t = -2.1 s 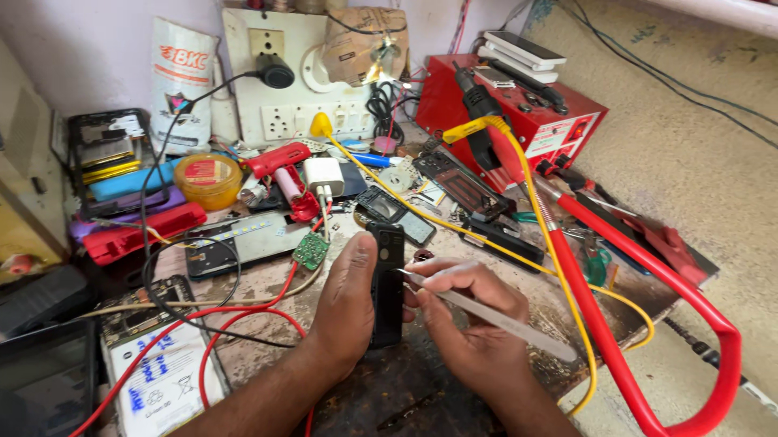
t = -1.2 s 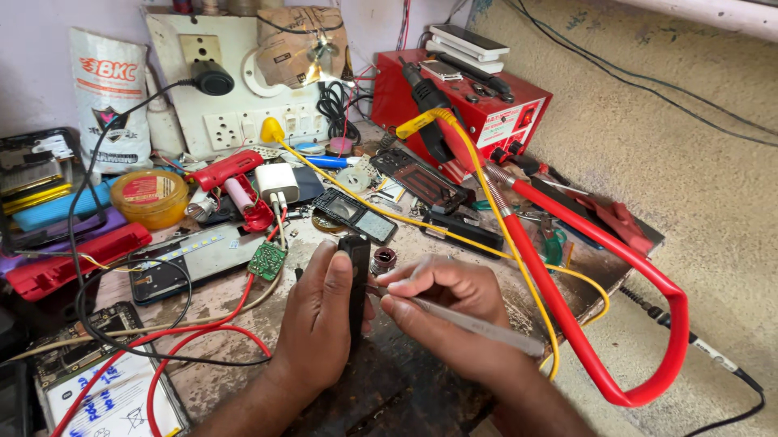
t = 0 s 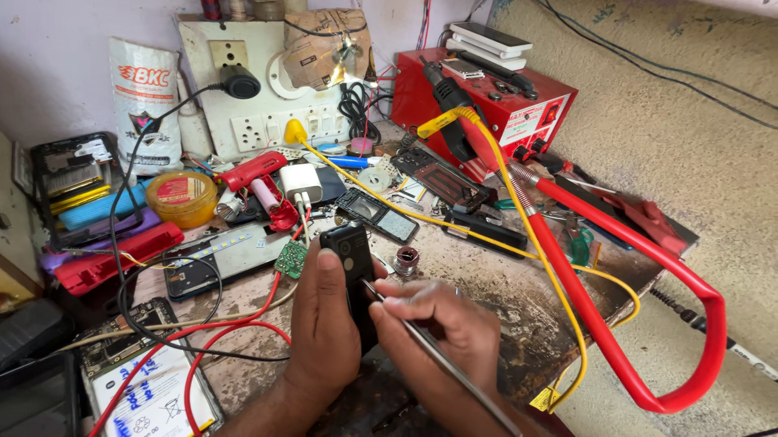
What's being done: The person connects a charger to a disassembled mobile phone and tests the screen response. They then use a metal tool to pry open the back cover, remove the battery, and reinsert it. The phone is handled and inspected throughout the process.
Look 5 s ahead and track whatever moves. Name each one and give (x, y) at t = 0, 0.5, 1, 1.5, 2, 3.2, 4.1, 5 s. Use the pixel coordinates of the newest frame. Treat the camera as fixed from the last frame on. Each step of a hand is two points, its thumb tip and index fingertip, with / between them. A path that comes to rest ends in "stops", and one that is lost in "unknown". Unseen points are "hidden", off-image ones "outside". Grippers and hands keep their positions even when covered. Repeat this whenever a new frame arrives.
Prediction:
black keypad phone: (351, 279) (390, 274) (414, 287) (378, 294) (375, 294) (398, 272) (374, 287) (404, 286)
metal tweezers: (438, 357) (497, 294) (519, 299) (475, 355) (476, 338) (503, 292) (466, 336) (496, 267)
black phone battery: (362, 313) (368, 318) (373, 322) (378, 326) (380, 323) hidden (377, 325) hidden
left hand: (325, 256)/(366, 262) (384, 286)/(389, 292) (405, 303)/(399, 308) (352, 264)/(391, 277) (357, 269)/(386, 286) (392, 282)/(397, 298) (364, 265)/(383, 281) (400, 286)/(410, 298)
right hand: (378, 315)/(389, 311) (420, 304)/(428, 295) (440, 312)/(447, 301) (411, 324)/(423, 315) (403, 314)/(412, 311) (428, 301)/(436, 296) (399, 314)/(408, 312) (429, 305)/(441, 298)

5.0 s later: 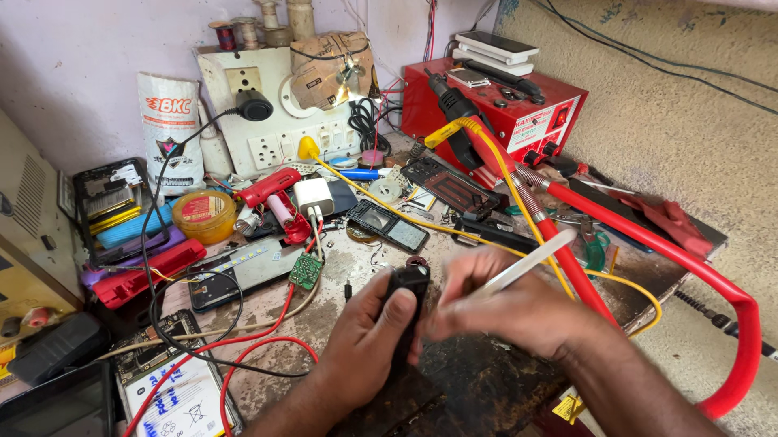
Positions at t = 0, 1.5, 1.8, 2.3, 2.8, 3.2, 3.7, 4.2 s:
black keypad phone: (415, 297) (383, 282) (386, 297) (373, 290) (367, 308) (365, 295) (364, 306) (368, 303)
metal tweezers: (506, 277) (510, 287) (531, 245) (447, 259) (461, 279) (473, 296) stops
black phone battery: hidden (398, 331) (385, 332) (377, 325) (397, 286) (374, 330) stops
left hand: (410, 298)/(421, 309) (401, 287)/(403, 294) (377, 266)/(388, 286) (360, 258)/(377, 280) (335, 258)/(386, 278) (333, 257)/(388, 277) (330, 257)/(372, 274) (329, 257)/(381, 279)
right hand: (440, 316)/(451, 309) (453, 289)/(459, 289) (490, 263)/(529, 293) (436, 290)/(463, 269) (410, 285)/(405, 266) (386, 320)/(378, 298) (372, 347)/(372, 300) (377, 336)/(369, 295)

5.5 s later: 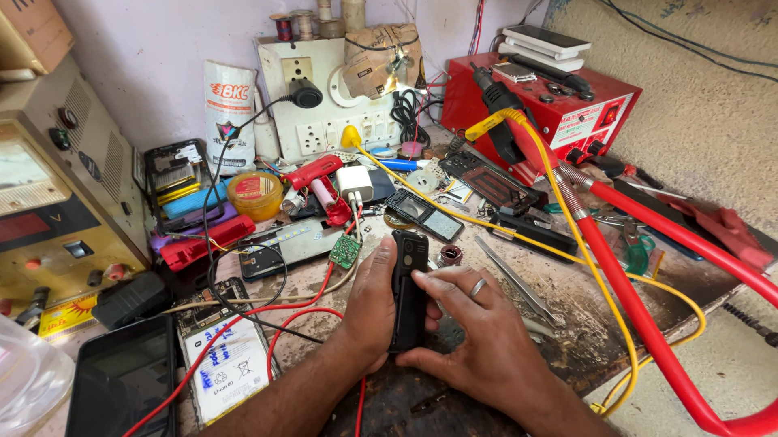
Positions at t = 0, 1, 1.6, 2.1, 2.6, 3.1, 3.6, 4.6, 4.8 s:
black keypad phone: (408, 285) (425, 248) (358, 225) (360, 224) (366, 225) (368, 225) (365, 222) (374, 234) (376, 236)
black charging cable: (212, 284) (212, 284) (211, 284) (236, 287) (252, 280) stops
left hand: (383, 239)/(420, 268) (427, 262)/(407, 238) (371, 228)/(352, 213) (373, 222)/(364, 222) (378, 221)/(369, 220) (383, 224)/(368, 214) (388, 228)/(359, 210) (398, 249)/(363, 228) (399, 249)/(366, 228)
right hand: (406, 365)/(417, 275) (421, 321)/(431, 238) (379, 298)/(398, 280) (402, 271)/(406, 259) (395, 283)/(403, 271) (396, 280)/(406, 273) (396, 286)/(408, 278) (398, 295)/(413, 290) (397, 300)/(415, 294)

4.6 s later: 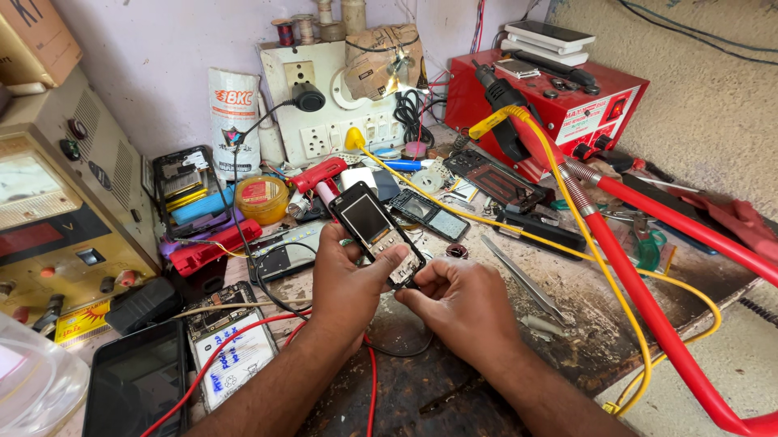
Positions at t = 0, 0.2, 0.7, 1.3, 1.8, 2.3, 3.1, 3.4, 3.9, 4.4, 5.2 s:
black keypad phone: (377, 235) (379, 237) (380, 241) (382, 239) (416, 254) (429, 259) (429, 263) (435, 262) (437, 261) (432, 264) (430, 266)
left hand: (400, 250)/(366, 230) (401, 249)/(369, 230) (401, 252)/(370, 233) (403, 255)/(375, 232) (431, 278)/(407, 241) (440, 285)/(420, 247) (425, 268)/(419, 249) (432, 275)/(424, 247) (433, 275)/(427, 247) (415, 257)/(421, 253) (412, 257)/(418, 257)
right hand: (401, 296)/(417, 290) (401, 300)/(419, 294) (401, 307)/(420, 297) (396, 291)/(424, 297) (433, 246)/(440, 229) (433, 246)/(444, 228) (439, 242)/(444, 228) (449, 236)/(447, 228) (451, 234)/(451, 226) (447, 239)/(447, 228) (449, 240)/(442, 231)

